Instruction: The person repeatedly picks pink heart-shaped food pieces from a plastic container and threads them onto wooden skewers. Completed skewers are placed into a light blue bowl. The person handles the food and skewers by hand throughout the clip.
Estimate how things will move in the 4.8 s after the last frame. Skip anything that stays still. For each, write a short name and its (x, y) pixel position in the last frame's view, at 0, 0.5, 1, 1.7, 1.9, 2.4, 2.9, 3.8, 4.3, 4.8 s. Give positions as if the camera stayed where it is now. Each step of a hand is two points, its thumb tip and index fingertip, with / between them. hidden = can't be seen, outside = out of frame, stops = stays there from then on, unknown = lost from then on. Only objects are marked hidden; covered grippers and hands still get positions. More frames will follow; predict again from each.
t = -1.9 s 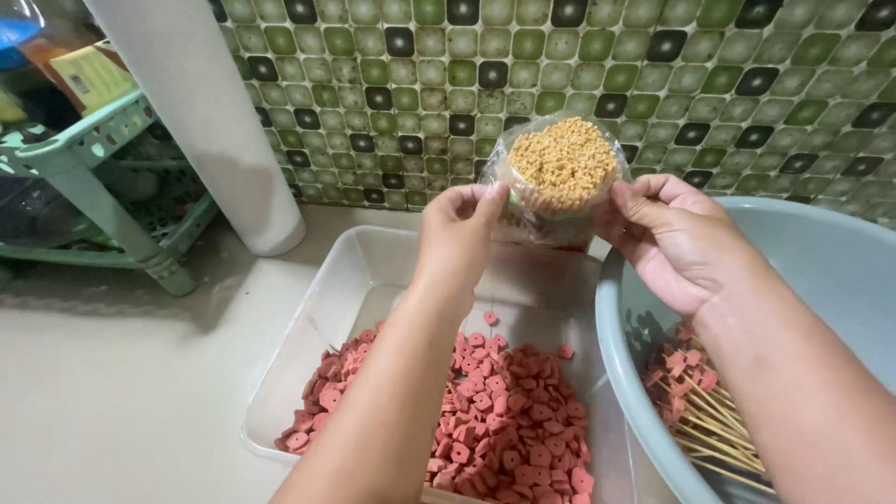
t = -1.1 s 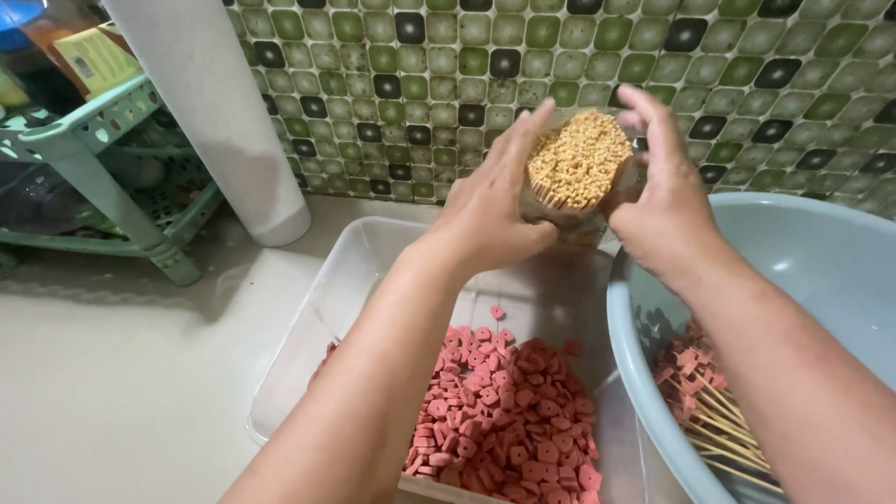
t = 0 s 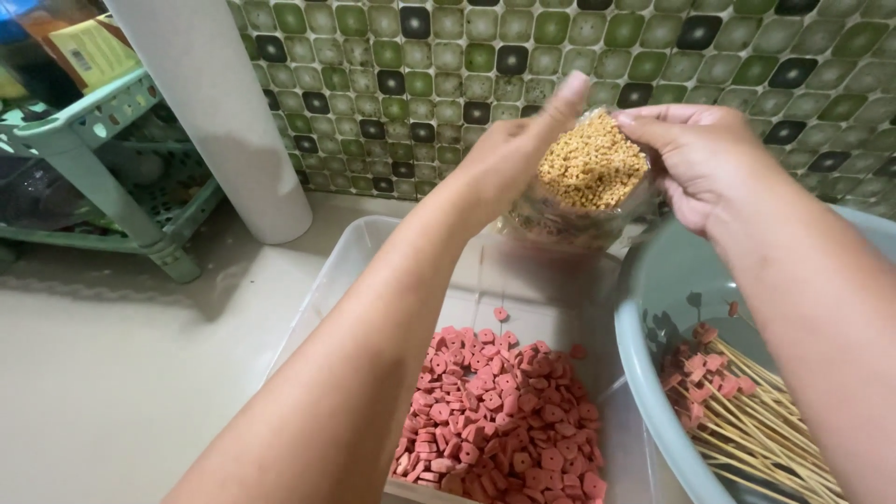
plastic pack of bamboo skewers: (580, 182) (588, 185) (580, 193) (595, 203) (584, 205) (583, 203) (585, 175) (582, 205) (572, 199) (572, 199)
light blue plastic basin: (791, 361) (791, 361) (791, 361) (791, 361) (791, 361) (791, 361) (791, 361) (791, 361) (828, 381) (823, 381)
left hand: (575, 83)/(580, 119) (596, 102)/(585, 132) (573, 140)/(563, 155) (578, 175)/(575, 141) (592, 282)/(559, 152) (556, 252)/(564, 163) (580, 231)/(543, 159) (562, 296)/(528, 126) (349, 292)/(356, 275) (336, 292)/(355, 270)
right hand: (615, 122)/(621, 118) (619, 109)/(621, 113) (606, 146)/(608, 139) (627, 179)/(617, 165) (659, 198)/(620, 170) (555, 245)/(606, 158) (565, 217)/(601, 215) (580, 282)/(628, 195) (615, 368)/(652, 300) (612, 354)/(653, 296)

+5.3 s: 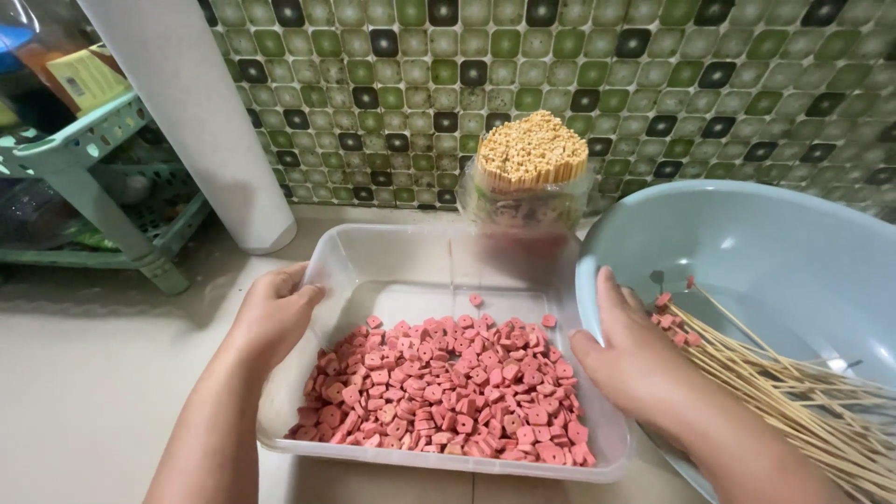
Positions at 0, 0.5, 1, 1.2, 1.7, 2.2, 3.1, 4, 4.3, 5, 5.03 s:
light blue plastic basin: (763, 342) (777, 358) (772, 357) (778, 365) (779, 365) (773, 351) (774, 354) (768, 358) stops
bamboo skewer: hidden hidden hidden hidden hidden hidden (500, 154) (370, 102) (474, 241) (590, 332) (592, 333)
left hand: (319, 289)/(340, 275) (319, 283)/(322, 250) (312, 275)/(312, 248) (307, 286)/(298, 235) (316, 284)/(320, 229) (409, 303)/(424, 286) (505, 164)/(492, 153) (338, 44)/(364, 54) (381, 193)/(391, 195) (427, 376)/(445, 383) (428, 378)/(445, 384)
right hand: (577, 329)/(610, 270) (579, 354)/(610, 278) (577, 349)/(607, 272) (578, 352)/(605, 271) (585, 356)/(609, 272) (582, 363)/(606, 275) (580, 366)/(604, 279) (600, 239)/(588, 179) (534, 291)/(508, 241) (592, 337)/(571, 326) (592, 337)/(571, 326)

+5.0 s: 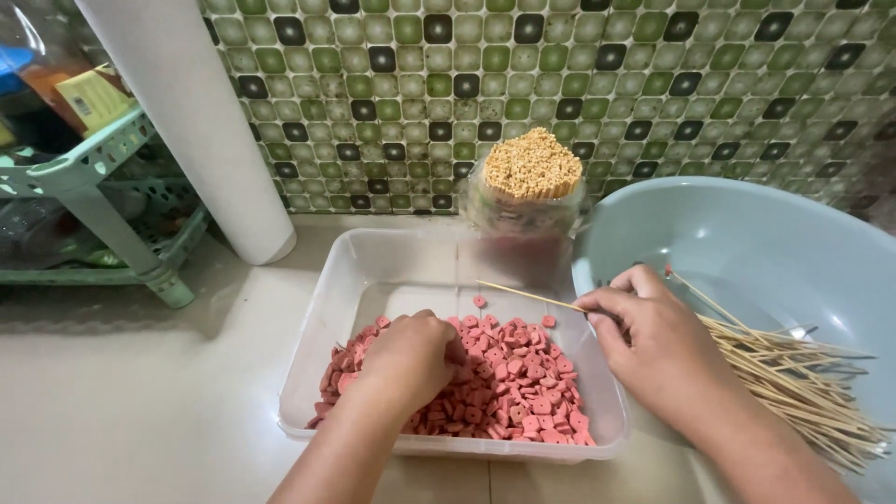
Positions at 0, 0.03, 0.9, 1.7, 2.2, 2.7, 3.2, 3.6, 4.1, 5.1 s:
bamboo skewer: (595, 314) (597, 314) (533, 368) (531, 368) (518, 368) (503, 369) (498, 364) (504, 373) (495, 370) (443, 284)
pink food slice: hidden hidden (426, 309) (427, 298) (421, 299) (415, 301) (414, 301) (411, 323) hidden hidden
left hand: (445, 364)/(462, 370) (446, 366)/(462, 371) (426, 308)/(416, 289) (426, 300)/(405, 267) (416, 303)/(401, 268) (408, 323)/(421, 311) (408, 326)/(418, 298) (414, 338)/(418, 321) (425, 345)/(443, 312) (385, 283)/(405, 292)
right hand: (597, 317)/(577, 309) (598, 318)/(577, 309) (540, 381)/(506, 345) (546, 379)/(515, 345) (538, 379)/(506, 341) (525, 378)/(495, 342) (516, 373)/(491, 342) (516, 385)/(489, 347) (515, 375)/(488, 349) (499, 389)/(481, 372)

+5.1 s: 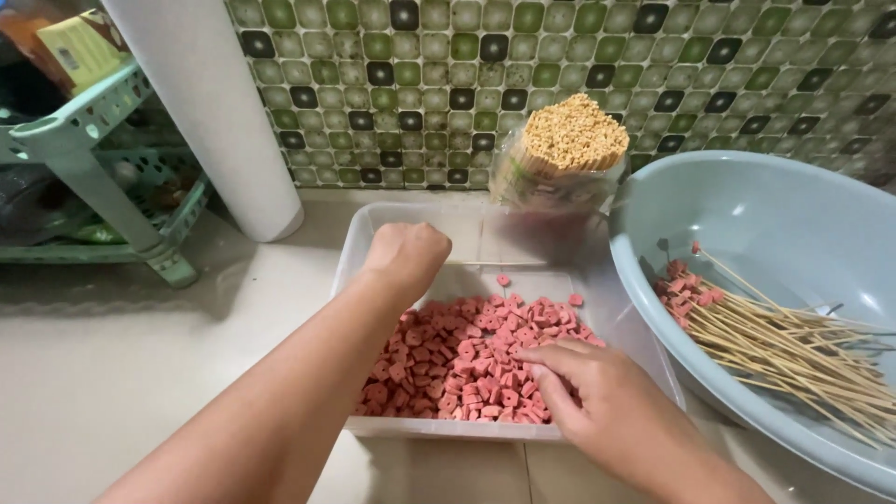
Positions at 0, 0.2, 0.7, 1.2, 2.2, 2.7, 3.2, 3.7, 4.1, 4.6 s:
left hand: (402, 262)/(422, 271) (411, 267)/(427, 272) (471, 274)/(485, 270) (489, 293)/(499, 285) (506, 319)/(499, 297) (490, 329)/(502, 315) (498, 314)/(506, 302) (533, 305)/(518, 302) (550, 325)/(530, 339) (528, 346)/(530, 347)
right hand: (540, 373)/(516, 354) (538, 370)/(516, 356) (535, 371)/(517, 359) (536, 370)/(519, 361) (542, 299)/(547, 281) (535, 313)/(533, 315) (525, 305)/(538, 337) (504, 399)/(510, 401) (559, 344)/(551, 354) (575, 337)/(558, 329)

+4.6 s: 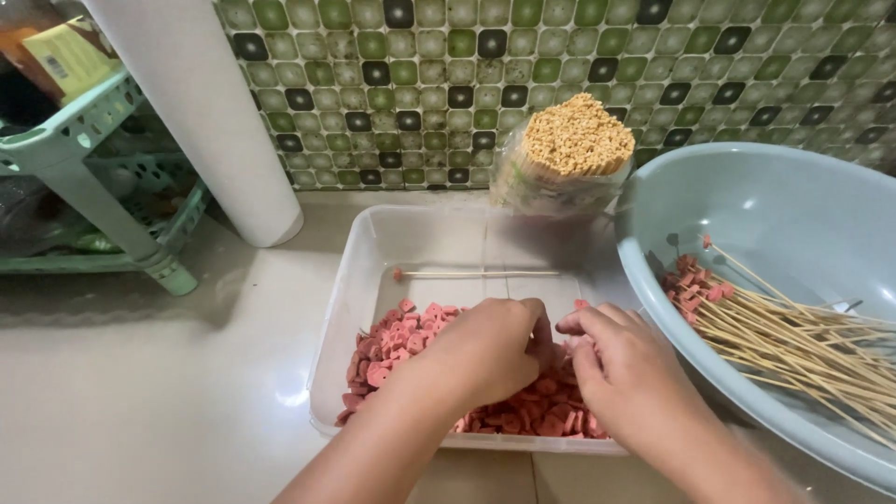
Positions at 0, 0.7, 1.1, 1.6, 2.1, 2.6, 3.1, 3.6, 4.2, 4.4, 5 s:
bamboo skewer: hidden hidden hidden hidden hidden hidden hidden hidden hidden (527, 152) (423, 141)
left hand: (531, 351)/(534, 352) (550, 501)/(528, 397) (538, 463)/(524, 406) (535, 456)/(512, 435) (530, 451)/(518, 460) (546, 471)/(513, 481) (486, 167)/(507, 172) (553, 154)/(530, 171) (527, 160)/(527, 172) (526, 143)/(524, 155) (283, 86)/(301, 77)
right hand: (580, 341)/(562, 332) (524, 314)/(542, 325) (525, 314)/(546, 300) (587, 343)/(573, 361) (604, 377)/(587, 404) (562, 353)/(557, 353) (560, 362)/(579, 403) (548, 363)/(561, 390) (555, 367)/(558, 385) (551, 362)/(545, 371) (547, 362)/(546, 372)

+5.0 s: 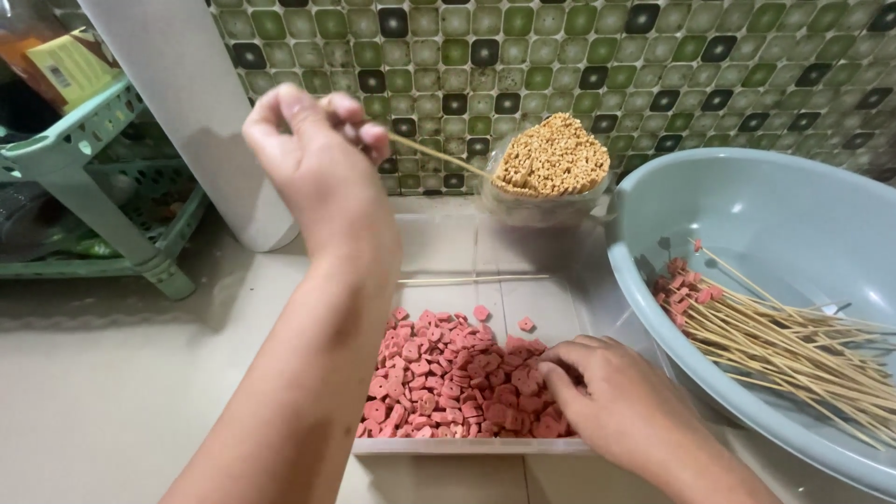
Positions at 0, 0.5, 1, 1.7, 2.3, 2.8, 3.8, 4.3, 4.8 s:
bamboo skewer: (420, 148) (403, 200) (507, 279) (626, 294) (622, 348) (579, 335) (571, 374) stops
left hand: (284, 96)/(302, 87) (282, 223)/(286, 212) (352, 299)/(373, 289) (476, 352)/(475, 360) (475, 352)/(471, 362) (473, 369)/(467, 344) (425, 303)/(435, 299) (431, 312)/(423, 293) (433, 310)/(425, 292)
right hand: (544, 366)/(543, 375) (550, 367)/(542, 363) (566, 294)/(538, 275) (675, 251)/(639, 270) (589, 295)/(570, 267) (550, 318)/(517, 288) (528, 364)/(493, 327) (536, 365)/(490, 320) (528, 371)/(490, 335)

